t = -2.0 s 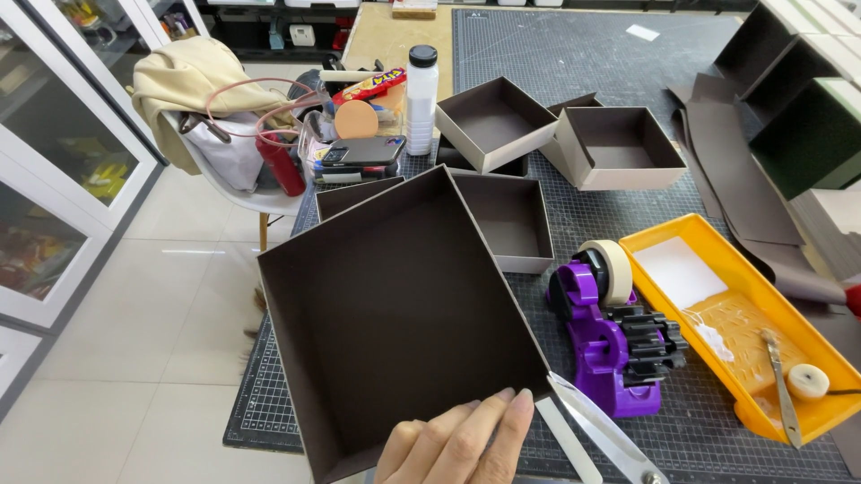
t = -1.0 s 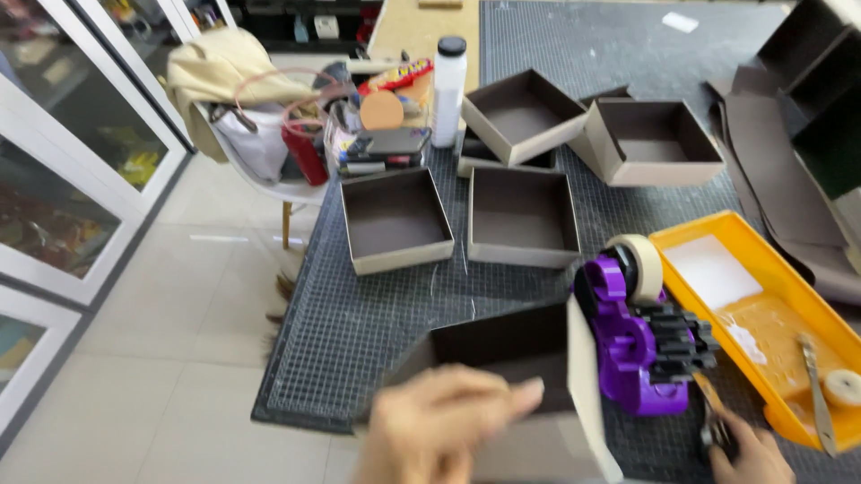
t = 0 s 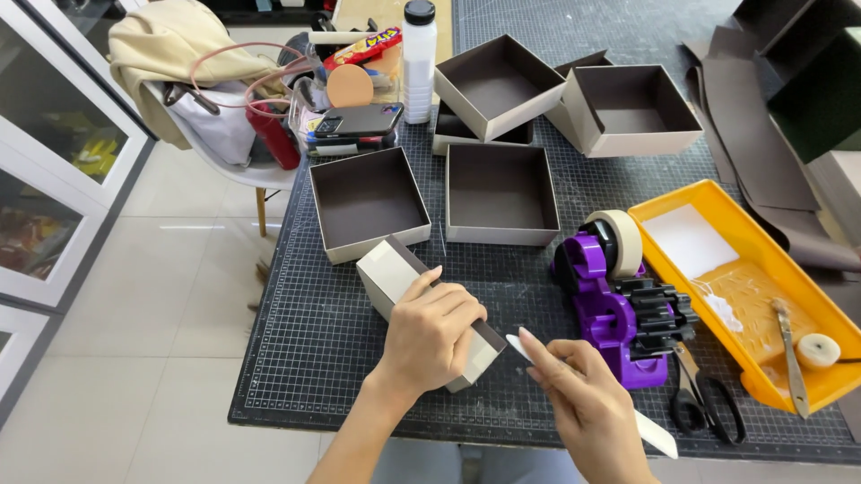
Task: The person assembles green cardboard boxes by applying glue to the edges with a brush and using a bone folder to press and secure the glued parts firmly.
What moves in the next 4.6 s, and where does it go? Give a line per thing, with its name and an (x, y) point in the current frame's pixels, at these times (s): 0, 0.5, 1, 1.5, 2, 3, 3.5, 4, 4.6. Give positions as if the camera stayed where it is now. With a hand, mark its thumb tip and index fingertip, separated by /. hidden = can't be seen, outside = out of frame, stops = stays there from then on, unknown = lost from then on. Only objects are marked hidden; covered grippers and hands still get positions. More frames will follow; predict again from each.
cream cardboard box with dark brown lining: (428, 312) (431, 312) (431, 311) (431, 312) (431, 313) (497, 340) (496, 341) (487, 344) (486, 339)
white bone folder: (592, 397) (606, 406) (608, 408) (556, 371) (538, 403) (589, 413) (568, 451) (645, 348) (602, 297)
left hand: (464, 320)/(479, 321) (466, 321)/(482, 320) (467, 321)/(483, 320) (469, 322)/(485, 321) (472, 321)/(485, 321) (474, 407)/(453, 366) (481, 426)/(455, 374) (472, 411)/(453, 378) (459, 391)/(443, 368)
right hand: (542, 378)/(525, 331) (535, 388)/(518, 346) (529, 391)/(516, 352) (526, 381)/(516, 338) (519, 385)/(531, 342) (547, 375)/(542, 341) (529, 437)/(492, 402) (602, 317)/(549, 285) (590, 290)/(570, 265)

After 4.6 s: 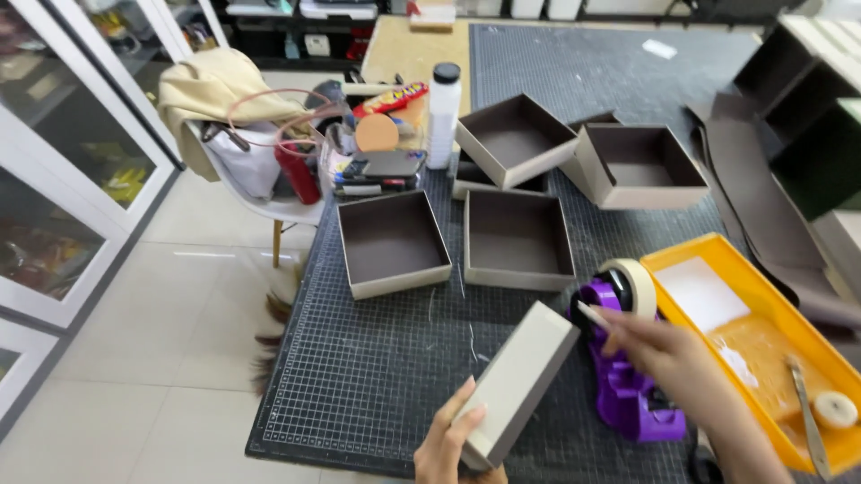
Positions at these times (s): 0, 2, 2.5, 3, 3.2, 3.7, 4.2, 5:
cream cardboard box with dark brown lining: (518, 383) (541, 223) stops
cream cardboard box with dark brown lining: (640, 165) (684, 163) (581, 336) (501, 369) (531, 368) (537, 366) (546, 367) (548, 370)
white bone folder: (639, 347) (583, 375) stops
wooden-handled glue brush: (807, 414) (807, 414) (807, 414) (845, 395) (843, 371) (789, 359) (810, 376) (683, 459)
right hand: (619, 338)/(598, 313) (666, 205)/(657, 207) (581, 421)/(582, 406) (846, 409)/(842, 393) (820, 353)/(818, 355) (764, 351)/(773, 366) (787, 359)/(775, 352) (605, 417)/(604, 416)

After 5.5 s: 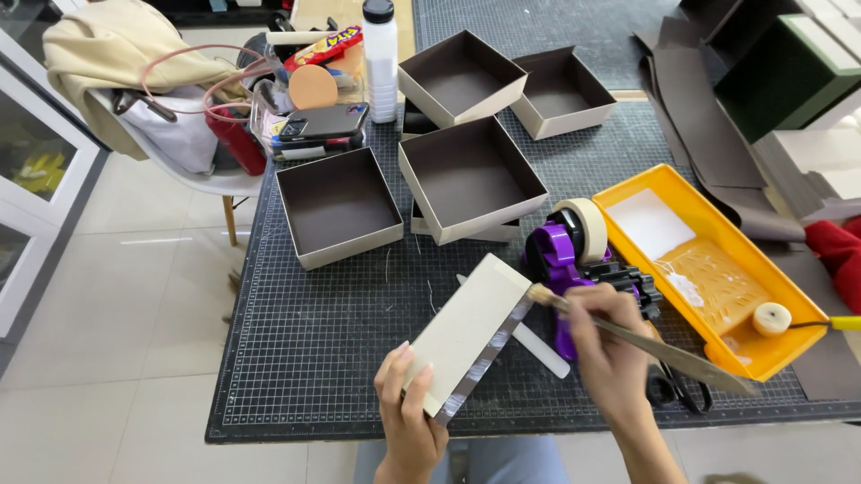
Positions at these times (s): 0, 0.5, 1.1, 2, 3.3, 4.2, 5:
cream cardboard box with dark brown lining: (465, 336) (472, 335) (474, 335) (476, 333) (469, 334) (438, 334) (465, 378)
white bone folder: (525, 336) (525, 336) (525, 336) (525, 336) (525, 336) (525, 336) (464, 349)
wooden-handled glue brush: (639, 340) (519, 443) (508, 483) (493, 469) (630, 261) (764, 317) (751, 339)
left hand: (439, 409)/(427, 372) (441, 412)/(425, 367) (454, 419)/(428, 368) (437, 392)/(427, 370) (441, 389)/(428, 367) (367, 335)/(360, 308) (389, 351)/(362, 320)
right hand: (567, 309)/(569, 319) (491, 407)/(488, 419) (468, 454)/(477, 458) (470, 439)/(464, 451) (592, 257)/(587, 279) (730, 328)/(721, 289) (469, 349)/(464, 325)

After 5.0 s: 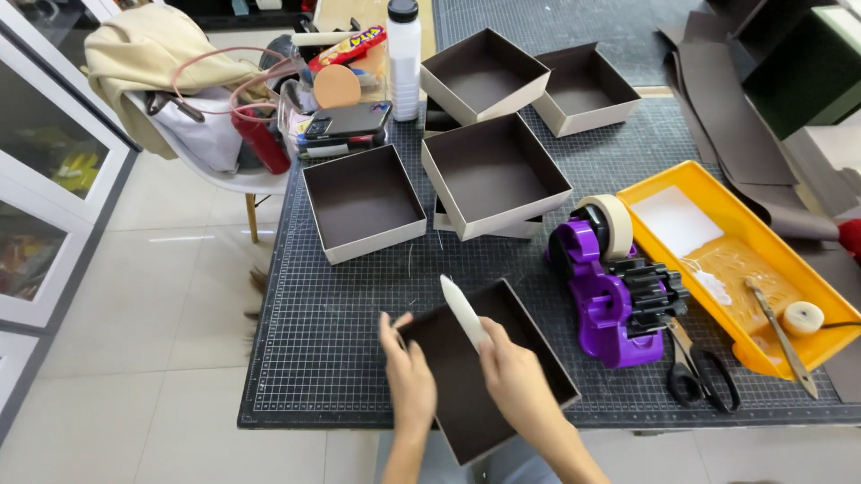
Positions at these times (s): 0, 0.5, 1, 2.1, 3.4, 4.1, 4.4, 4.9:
cream cardboard box with dark brown lining: (484, 372) (504, 380) (503, 380) (477, 377) (476, 379) (471, 378) (474, 374) (480, 380)
white bone folder: (484, 343) (469, 323) (465, 323) (530, 301) stops
left hand: (410, 344)/(383, 312) (427, 351)/(401, 317) (430, 359)/(405, 318) (475, 320)/(487, 303) (427, 313)/(435, 315) (408, 317)/(413, 319) (408, 313)/(411, 312) (415, 323)/(413, 324)
right hand: (489, 343)/(484, 320) (474, 337)/(466, 292) (457, 330)/(441, 295) (509, 317)/(503, 297) (483, 308)/(482, 319) (428, 310)/(432, 318) (437, 310)/(433, 318) (529, 304)/(527, 273)

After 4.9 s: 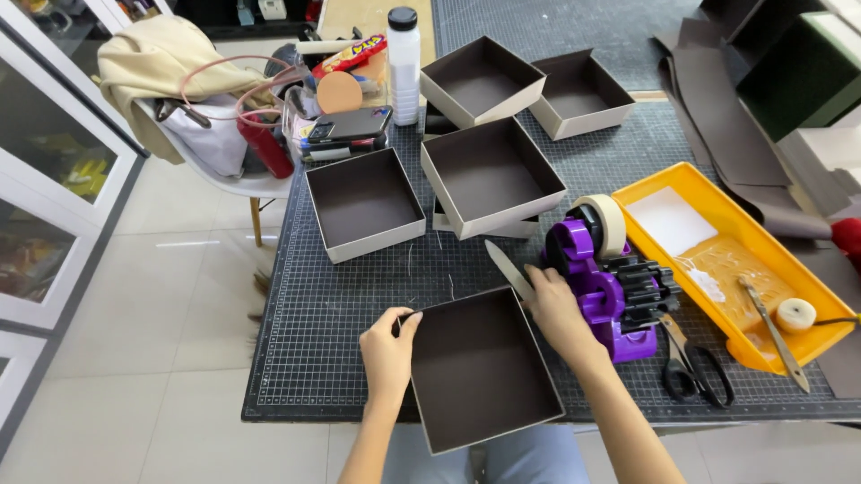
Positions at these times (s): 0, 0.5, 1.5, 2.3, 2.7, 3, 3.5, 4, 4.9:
cream cardboard box with dark brown lining: (480, 368) (476, 371) (452, 293) (466, 288) stops
white bone folder: (527, 293) (515, 319) (572, 298) (563, 340) (564, 338) (583, 323) (589, 311) (595, 287) (566, 357)
left hand: (418, 314)/(416, 315) (411, 348)/(406, 313) (415, 342)/(413, 314) (478, 306)/(458, 273) (467, 307)/(456, 273) (466, 306)/(456, 271) (469, 323)/(455, 272) (468, 320)/(453, 269) (465, 327)/(452, 265)
right hand: (528, 297)/(526, 267) (511, 324)/(511, 291) (573, 308)/(565, 265) (536, 336)/(530, 282) (533, 334)/(521, 295) (541, 314)/(533, 279) (535, 301)/(530, 266) (545, 270)/(537, 244) (525, 342)/(513, 306)

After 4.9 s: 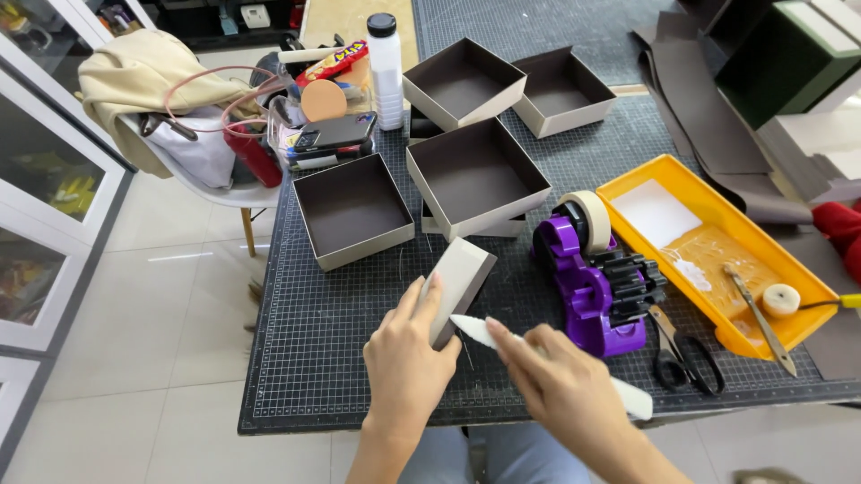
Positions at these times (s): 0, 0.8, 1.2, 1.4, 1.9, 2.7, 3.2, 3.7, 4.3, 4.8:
cream cardboard box with dark brown lining: (451, 296) (451, 296) (451, 292) (453, 297) (452, 291) (432, 314) (430, 315) (428, 319) (424, 315) (404, 329)
white bone folder: (552, 364) (575, 333) (573, 320) (569, 290) (564, 293) (529, 398) (541, 405) (526, 397) (508, 390) (520, 363)
left hand: (450, 338)/(433, 276) (451, 335)/(434, 279) (454, 336)/(435, 279) (453, 335)/(436, 280) (450, 334)/(433, 280) (434, 365)/(400, 330) (433, 366)/(400, 330) (427, 363)/(397, 331) (424, 366)/(393, 330) (365, 370)/(322, 322)
right hand: (510, 351)/(496, 315) (516, 323)/(507, 291) (518, 303)/(511, 271) (515, 271)/(508, 251) (515, 277)/(493, 267) (496, 399)/(470, 368) (497, 401)/(466, 365) (500, 372)/(460, 342) (485, 373)/(459, 348) (615, 353)/(610, 334)

